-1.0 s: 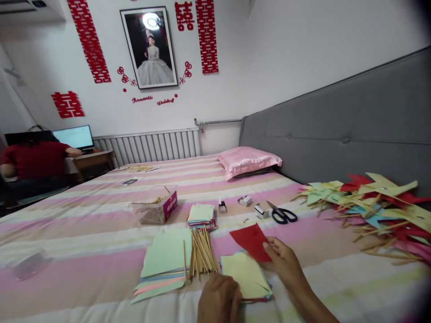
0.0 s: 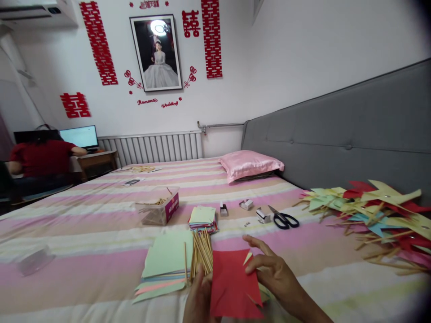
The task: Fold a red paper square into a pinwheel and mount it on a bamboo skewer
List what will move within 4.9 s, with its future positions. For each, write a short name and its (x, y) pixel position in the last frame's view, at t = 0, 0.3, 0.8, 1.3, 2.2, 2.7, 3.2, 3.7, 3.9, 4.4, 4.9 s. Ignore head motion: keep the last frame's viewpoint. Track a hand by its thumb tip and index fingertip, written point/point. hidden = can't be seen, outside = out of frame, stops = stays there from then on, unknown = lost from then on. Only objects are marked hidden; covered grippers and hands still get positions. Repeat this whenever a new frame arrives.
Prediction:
red paper square (pinwheel): (234, 284) (233, 291) (231, 291) (229, 291) (234, 294) (235, 294) (232, 291) (232, 291) (233, 291) (234, 291) (231, 288)
left hand: (211, 262)/(231, 263) (223, 275)/(233, 275) (223, 279)/(231, 277) (224, 281)/(231, 282) (232, 287)/(239, 290) (238, 293)/(242, 291) (231, 285)/(236, 285) (226, 280)/(236, 286) (228, 281)/(239, 288) (237, 290)/(241, 291) (233, 284)/(236, 280)
right hand: (250, 268)/(247, 275) (247, 274)/(245, 285) (246, 282)/(243, 291) (247, 307)/(242, 307) (244, 307)/(247, 309) (246, 307)/(249, 310) (242, 295)/(244, 296) (239, 285)/(243, 296) (240, 289)/(244, 298) (242, 291)/(244, 299) (241, 288)/(234, 256)

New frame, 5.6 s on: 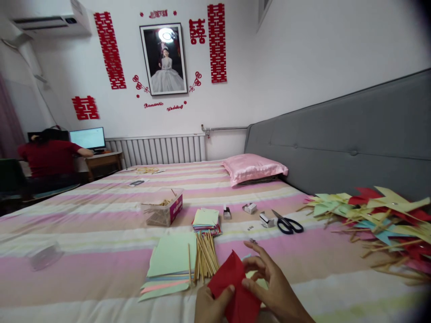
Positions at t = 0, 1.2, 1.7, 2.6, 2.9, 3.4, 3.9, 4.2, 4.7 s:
red paper square (pinwheel): (235, 285) (223, 277) (225, 277) (226, 276) (225, 276) (236, 281) (236, 298) (235, 297) (212, 283)
left hand: (236, 284)/(236, 282) (225, 274)/(224, 278) (229, 276)/(228, 279) (228, 273)/(226, 276) (224, 272)/(224, 271) (226, 273)/(232, 278) (243, 299)/(241, 297) (237, 294)/(236, 293) (211, 273)/(210, 278)
right hand: (245, 278)/(246, 244) (232, 279)/(239, 291) (233, 276)/(242, 289) (232, 279)/(245, 286) (235, 276)/(236, 268) (239, 274)/(241, 279) (244, 299)/(253, 301) (237, 293)/(241, 292) (234, 301)/(224, 281)

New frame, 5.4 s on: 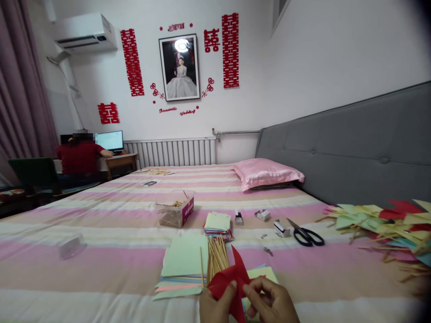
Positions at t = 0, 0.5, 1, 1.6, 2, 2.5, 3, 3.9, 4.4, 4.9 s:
red paper square (pinwheel): (234, 283) (237, 282) (239, 282) (240, 281) (252, 286) (256, 299) (252, 294) (234, 289) (237, 284) (242, 283)
left hand: (235, 280)/(234, 292) (239, 281)/(240, 290) (242, 282)/(242, 288) (239, 279)/(238, 285) (248, 285)/(248, 289) (256, 304)/(253, 312) (251, 293)/(247, 300) (233, 284)/(232, 293) (236, 283)/(235, 297) (244, 285)/(243, 289)
right hand: (244, 284)/(249, 300) (245, 283)/(251, 299) (247, 286)/(251, 301) (247, 282)/(248, 277) (253, 281)/(257, 291) (256, 306)/(266, 311) (252, 294)/(250, 296) (251, 312)/(241, 298) (242, 291)/(248, 304) (244, 286)/(249, 299)

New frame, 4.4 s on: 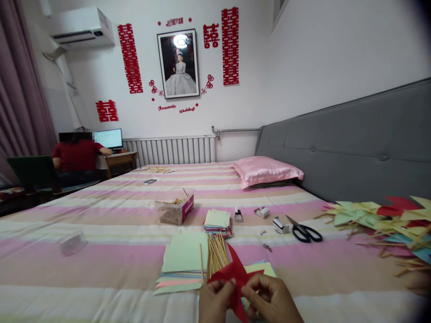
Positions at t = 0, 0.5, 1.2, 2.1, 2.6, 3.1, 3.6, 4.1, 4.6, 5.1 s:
red paper square (pinwheel): (236, 279) (241, 278) (242, 279) (250, 286) (236, 280) (238, 277) stops
left hand: (236, 278)/(234, 291) (243, 279)/(242, 283) (241, 281)/(242, 288) (248, 289)/(244, 297) (231, 281)/(230, 290) (232, 279)/(232, 287) (235, 278)/(237, 286) stops
right hand: (241, 286)/(247, 298) (243, 280)/(248, 294) (243, 284)/(250, 295) (249, 286)/(247, 268) (272, 257)/(267, 246) (276, 257)/(276, 254) (281, 255)/(282, 258) (284, 255)/(286, 258) (285, 258)/(287, 263) (284, 260)/(284, 260)

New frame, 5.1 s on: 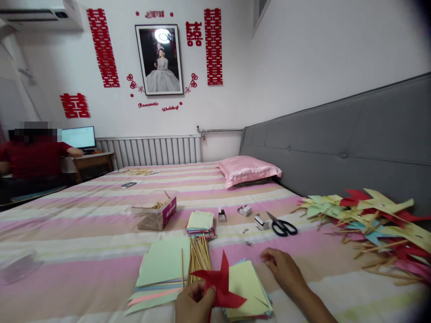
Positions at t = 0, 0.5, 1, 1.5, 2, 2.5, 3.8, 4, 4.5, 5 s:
red paper square (pinwheel): (220, 284) (219, 286) (220, 286) (220, 285) (221, 283) (227, 285) (228, 286) (230, 286) (233, 290) (235, 290)
small metal pin: hidden hidden hidden hidden (249, 266) (227, 292) hidden hidden hidden hidden
left hand: (215, 285)/(215, 296) (215, 285)/(217, 294) (215, 286)/(218, 294) (215, 285)/(216, 294) (217, 284)/(217, 293) (223, 287)/(222, 298) (227, 290)/(228, 295) (226, 291)/(228, 296) (229, 292)/(231, 292) (230, 292)/(232, 296)
right hand: (264, 259)/(264, 259) (262, 258)/(263, 262) (261, 258)/(263, 263) (262, 262)/(265, 267) (251, 264)/(250, 268) (230, 292)/(229, 294) (232, 291)/(234, 299) (233, 290)/(242, 288) (231, 293)/(226, 288) (230, 290)/(229, 292)

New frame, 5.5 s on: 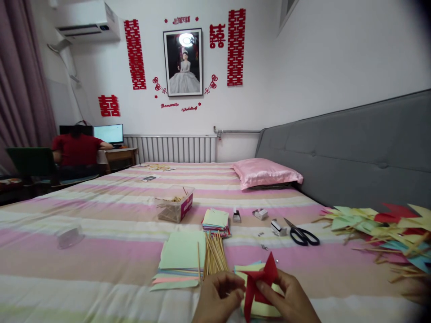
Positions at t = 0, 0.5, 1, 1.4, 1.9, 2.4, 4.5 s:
red paper square (pinwheel): (261, 283) (273, 270) (276, 270) (275, 270) (275, 270) (275, 271) (257, 308)
bamboo skewer: hidden hidden hidden hidden hidden (199, 248) (244, 286)
left hand: (244, 289)/(244, 284) (227, 271)/(235, 272) (236, 271)/(235, 275) (227, 265)/(231, 256) (218, 261)/(226, 258) (216, 259)/(224, 258) (235, 295)/(240, 288)
right hand: (257, 279)/(252, 275) (271, 265)/(264, 265) (272, 267)/(266, 265) (270, 266)/(266, 266) (271, 267)/(266, 267) (270, 267)/(266, 267) (261, 300)/(260, 302)

